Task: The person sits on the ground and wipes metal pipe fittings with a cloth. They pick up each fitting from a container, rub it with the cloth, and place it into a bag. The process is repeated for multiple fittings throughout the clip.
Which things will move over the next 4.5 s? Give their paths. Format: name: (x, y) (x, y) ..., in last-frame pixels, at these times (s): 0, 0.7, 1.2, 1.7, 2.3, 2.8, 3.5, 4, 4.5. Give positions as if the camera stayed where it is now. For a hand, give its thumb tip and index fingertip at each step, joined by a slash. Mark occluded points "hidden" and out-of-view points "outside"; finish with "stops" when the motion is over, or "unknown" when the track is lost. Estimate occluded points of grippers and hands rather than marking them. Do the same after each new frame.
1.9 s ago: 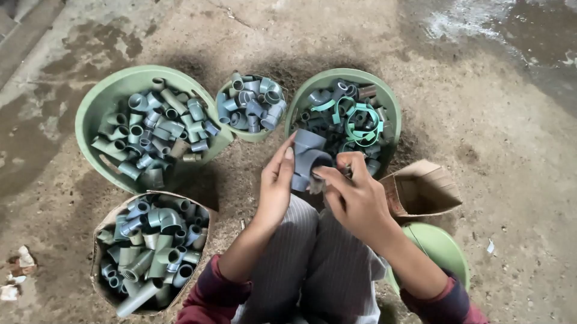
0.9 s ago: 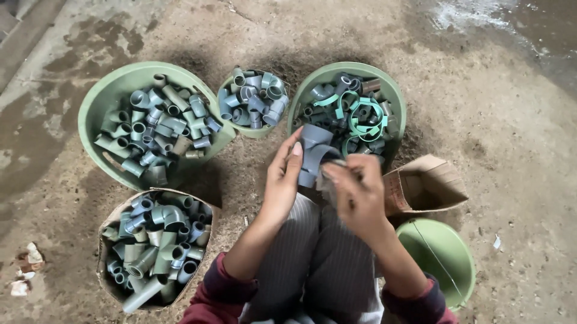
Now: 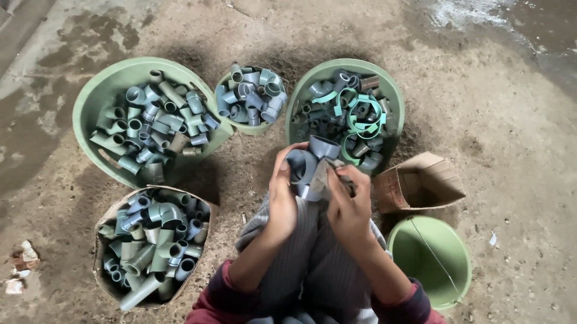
gray-brown wiping cloth: (323, 178) (281, 170) (161, 226) (186, 208) (342, 138) (322, 155) (340, 189) (336, 184) (335, 182)
large blue-gray tee fitting: (309, 165) (258, 176) (143, 230) (146, 239) (139, 246) stops
small gray-green straight pipe adapter: hidden hidden hidden hidden hidden hidden (313, 179) (321, 198) (317, 178)
left hand: (282, 161)/(304, 144) (253, 189)/(205, 152) (127, 252)/(90, 236) (153, 246)/(123, 224) (307, 135)/(309, 133) (319, 149)/(316, 154) (319, 199)/(315, 152) (321, 217)/(322, 165) (305, 183)/(301, 156)
right hand: (340, 185)/(331, 167) (289, 174)/(272, 156) (155, 218)/(144, 211) (189, 189)/(167, 184) (344, 134)/(354, 127) (318, 152)/(322, 146) (352, 194)/(356, 174) (340, 207)/(336, 184) (334, 199)/(339, 184)

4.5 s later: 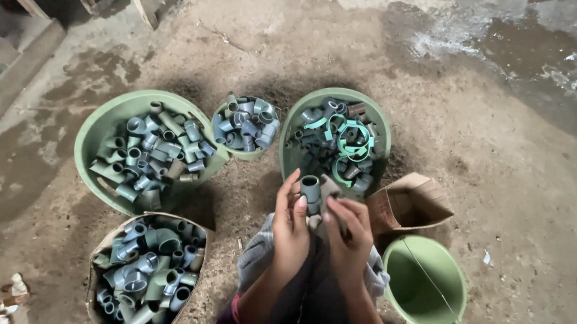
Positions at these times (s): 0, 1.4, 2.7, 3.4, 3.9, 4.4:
gray-brown wiping cloth: (328, 198) (334, 204) (329, 206) (339, 202) (354, 198) (318, 203)
small gray-green straight pipe adapter: (311, 194) (323, 197) (313, 188) (316, 188) (300, 183) (306, 187)
left hand: (300, 200)/(296, 174) (314, 202)/(318, 185) (300, 184)/(305, 170) (319, 190)/(313, 169) (295, 189)/(295, 163) (300, 196)/(302, 169)
right hand: (328, 215)/(331, 199) (332, 208)/(335, 204) (328, 209)/(342, 179) (332, 206)/(353, 172) (361, 218)/(366, 195) (319, 216)/(312, 208)

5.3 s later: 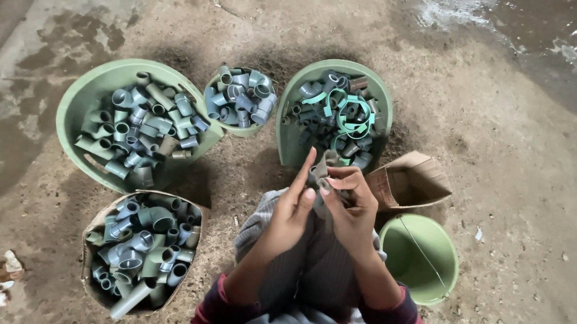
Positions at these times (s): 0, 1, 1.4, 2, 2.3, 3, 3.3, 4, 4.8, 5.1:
gray-brown wiping cloth: (323, 180) (318, 177) (323, 181) (319, 181) (326, 182) (308, 190) (319, 195) (232, 173) (187, 215) (195, 214)
small gray-green straight pipe adapter: (314, 182) (308, 170) (309, 176) (310, 172) (311, 179) (297, 173) (310, 182) (208, 180) (165, 271) hidden
left hand: (318, 191)/(314, 152) (291, 161)/(319, 156) (289, 163)/(322, 154) (296, 173)/(313, 159) (287, 174)/(307, 153) (270, 155)/(299, 160) (300, 182)/(309, 170) (202, 180)/(193, 171) (180, 271)/(175, 273) (188, 272)/(178, 280)
right hand: (323, 186)/(328, 183) (316, 190)/(321, 187) (327, 176)/(331, 176) (316, 189)/(323, 186) (333, 175)/(335, 170) (309, 183)/(312, 183) (325, 172)/(324, 176) (221, 181)/(223, 158) (202, 243)/(189, 225) (206, 235)/(197, 226)

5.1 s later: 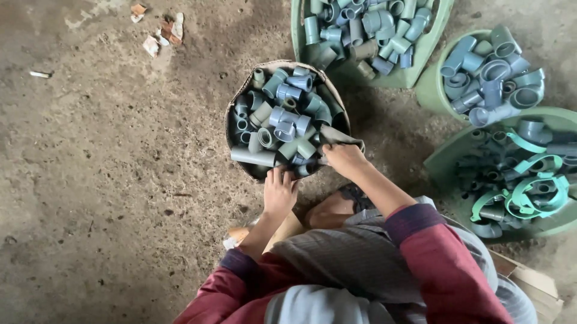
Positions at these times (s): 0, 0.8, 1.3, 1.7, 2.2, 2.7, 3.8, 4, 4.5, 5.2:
gray-brown wiping cloth: (339, 139) (500, 197) (497, 192) outside outside outside outside outside outside outside
blue-gray straight pipe adapter: hidden hidden (483, 162) outside outside outside outside outside outside outside
left hand: (300, 179)/(289, 177) (444, 169)/(444, 167) (481, 170)/(486, 159) outside outside outside outside outside outside outside
right hand: (331, 163)/(330, 149) (504, 183)/(508, 183) (519, 186)/(514, 178) outside outside (572, 288)/outside outside outside outside outside

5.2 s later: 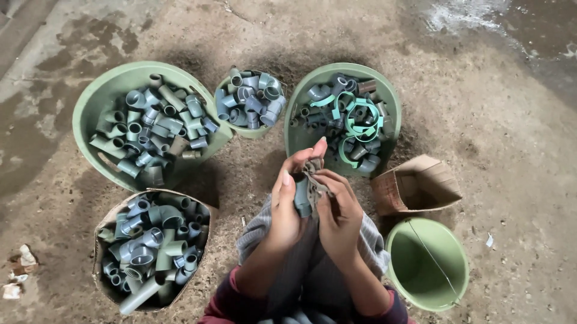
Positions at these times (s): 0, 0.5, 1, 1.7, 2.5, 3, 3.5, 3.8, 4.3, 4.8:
gray-brown wiping cloth: (316, 181) (323, 185) (327, 183) (321, 187) (345, 175) (322, 194) (326, 192) (332, 197) (330, 184) (335, 192)
blue-gray straight pipe adapter: (302, 193) (309, 182) (310, 174) (302, 173) (318, 180) (310, 184) (320, 167) (323, 167) (316, 171) (313, 181)
left hand: (283, 174)/(308, 152) (293, 167)/(321, 164) (308, 166)/(321, 150) (299, 165)/(313, 154) (327, 193)/(325, 159) (300, 181)/(312, 163) (322, 168)/(316, 152) (327, 177)/(303, 134) (315, 181)/(320, 148) (325, 194)/(315, 165)
right hand: (325, 188)/(316, 176) (325, 195)/(325, 185) (326, 184)/(328, 177) (314, 182)/(318, 173) (352, 177)/(354, 167) (311, 204)/(317, 196) (331, 191)/(326, 179) (336, 188)/(324, 169) (334, 179)/(330, 158) (354, 188)/(352, 159)

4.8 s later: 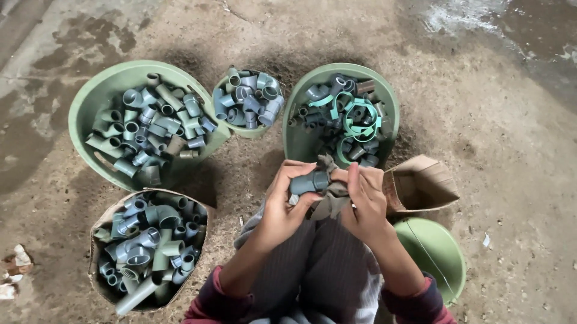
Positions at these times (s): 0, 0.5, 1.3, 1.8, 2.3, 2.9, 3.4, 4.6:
gray-brown wiping cloth: (332, 193) (335, 193) (140, 220) (169, 214) (292, 136) (322, 152) (361, 128) (344, 164)
blue-gray straight pipe adapter: (309, 183) (319, 177) (116, 229) (130, 218) hidden hidden hidden hidden
olive-gray pipe fitting: hidden hidden hidden hidden hidden hidden (317, 120) (366, 140)
left hand: (322, 195)/(311, 166) (320, 184)/(322, 169) (117, 232)/(105, 223) (135, 221)/(140, 208) (283, 145)/(286, 140) (319, 152)/(314, 150) (319, 133)/(313, 110) (322, 148)/(327, 147)
right hand: (351, 189)/(348, 161) (345, 172)/(340, 144) (134, 224)/(125, 213) (153, 200)/(151, 190) (285, 132)/(294, 95) (322, 155)/(321, 145) (377, 137)/(378, 137) (369, 150)/(377, 125)

